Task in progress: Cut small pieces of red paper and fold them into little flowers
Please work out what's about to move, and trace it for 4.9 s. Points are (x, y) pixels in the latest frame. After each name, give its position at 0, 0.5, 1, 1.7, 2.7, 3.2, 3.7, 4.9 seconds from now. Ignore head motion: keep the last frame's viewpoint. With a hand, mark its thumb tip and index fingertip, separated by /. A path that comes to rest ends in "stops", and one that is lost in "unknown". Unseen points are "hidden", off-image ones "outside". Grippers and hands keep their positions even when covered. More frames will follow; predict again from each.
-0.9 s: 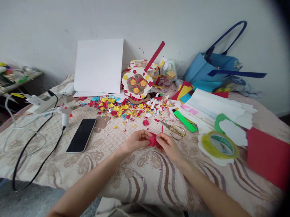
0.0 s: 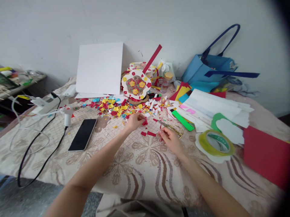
large red paper sheet: (266, 154) (266, 154) (266, 154) (266, 154) (266, 154) (288, 166) (270, 158) (146, 149)
small folded red paper strip: (151, 134) (151, 134) (151, 134) (151, 134) (150, 131) (146, 124) (144, 123) (144, 123)
small red paper scrap: (145, 122) (146, 122) (146, 122) (123, 104) hidden hidden hidden hidden
white flower-shaped paper cutout: (230, 131) (230, 131) (230, 131) (230, 131) (230, 131) (230, 131) (242, 128) (212, 132)
left hand: (144, 121)/(144, 120) (141, 121)/(141, 120) (141, 120)/(140, 120) (124, 113)/(126, 111) (147, 131)/(147, 131) (149, 124)/(149, 126) (148, 139)/(149, 140) (125, 174)/(134, 174)
right hand: (159, 131)/(159, 136) (159, 132)/(159, 136) (159, 132)/(159, 136) (159, 132)/(159, 135) (241, 141)/(239, 142) (251, 165)/(259, 159) (264, 181)/(258, 174) (177, 176)/(169, 160)

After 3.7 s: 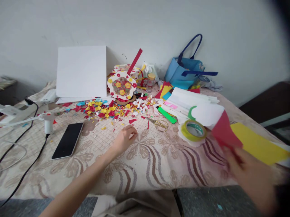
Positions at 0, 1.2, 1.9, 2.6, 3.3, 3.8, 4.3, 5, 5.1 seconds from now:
large red paper sheet: (226, 134) (134, 145) (132, 143) (140, 158) (125, 144) (128, 140) (128, 138) stops
white flower-shaped paper cutout: (208, 115) (190, 121) stops
left hand: (136, 135)/(137, 136) (117, 171)/(125, 169) (120, 171)/(123, 172) (99, 160)/(104, 157) (136, 169)/(140, 162) (111, 168)/(114, 168) (111, 161)/(108, 166) stops
right hand: (224, 152)/(222, 148) (164, 164)/(157, 151) (161, 160)/(154, 155) (173, 153)/(168, 156) (151, 163)/(146, 164) (153, 152)/(152, 155) (152, 149)/(154, 152) (154, 150)/(154, 152) (156, 152)/(154, 154)

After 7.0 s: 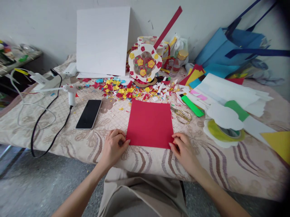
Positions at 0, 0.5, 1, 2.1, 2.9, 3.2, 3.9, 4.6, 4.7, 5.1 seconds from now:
green utility knife: (192, 105) (192, 105) (192, 105) (192, 105) (192, 105) (192, 105) (191, 104) (198, 103) (196, 107) (190, 122)
left hand: (127, 140)/(125, 144) (126, 140)/(127, 131) (134, 151)/(149, 146) (120, 156)/(130, 148) (171, 151)/(171, 151) (167, 151)/(170, 151) (138, 146)/(145, 142) (147, 144)/(151, 136) (152, 142)/(157, 134) (159, 144)/(169, 141)
right hand: (172, 143)/(171, 145) (173, 143)/(172, 137) (173, 144)/(170, 135) (165, 165)/(163, 146) (173, 147)/(176, 156) (170, 148)/(172, 154) (195, 111)/(194, 108) (195, 107)/(195, 104) unknown

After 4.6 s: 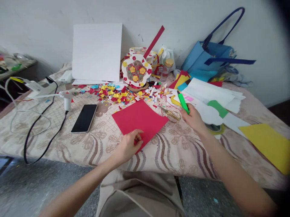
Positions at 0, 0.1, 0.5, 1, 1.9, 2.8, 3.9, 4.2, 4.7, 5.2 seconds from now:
large red paper sheet: (140, 122) (141, 122) (141, 121) (140, 121) (140, 124) (136, 130) stops
green utility knife: (184, 103) (183, 106) (179, 120) (173, 110) (173, 113) (183, 126) (186, 134) (187, 134) (184, 124) (185, 126)
left hand: (141, 142)/(144, 134) (145, 140)/(149, 132) (151, 142)/(161, 138) (154, 143)/(162, 137) (149, 150)/(158, 135) (157, 150)/(162, 135) (159, 146)/(162, 130) (158, 148)/(162, 130) (158, 147)/(161, 131) (156, 156)/(161, 148)

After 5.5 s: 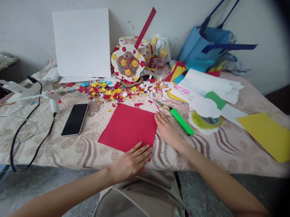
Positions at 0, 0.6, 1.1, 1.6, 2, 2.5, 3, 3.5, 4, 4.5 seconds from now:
left hand: (146, 170)/(153, 157) (142, 147)/(151, 138) (142, 145)/(149, 132) (142, 144)/(149, 132) (152, 142)/(159, 131) (158, 127)/(159, 115) (155, 129)/(157, 117) (154, 136)/(158, 123) (148, 140)/(155, 130) (150, 137)/(155, 128)
right hand: (160, 126)/(154, 116) (161, 125)/(154, 116) (164, 141)/(152, 130) (154, 173)/(144, 158) (153, 173)/(143, 161) (160, 166)/(151, 149) (171, 145)/(172, 125) (171, 144)/(171, 127) (163, 153)/(156, 147) (182, 125)/(183, 118)

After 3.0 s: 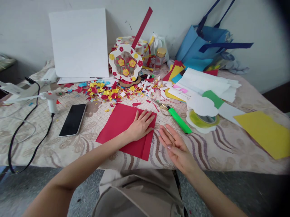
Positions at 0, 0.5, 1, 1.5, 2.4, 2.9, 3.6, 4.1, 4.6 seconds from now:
left hand: (152, 129)/(155, 117) (152, 135)/(155, 122) (146, 139)/(153, 130) (148, 137)/(153, 127) (149, 138)/(152, 125) (153, 128)/(152, 117) (159, 152)/(154, 150) unknown
right hand: (168, 144)/(169, 124) (168, 143)/(168, 126) (160, 152)/(153, 146) (179, 124)/(180, 117) (159, 162)/(149, 155) (159, 161)/(149, 155) (173, 134)/(167, 128) (168, 116)/(164, 115) (182, 126)/(183, 116)

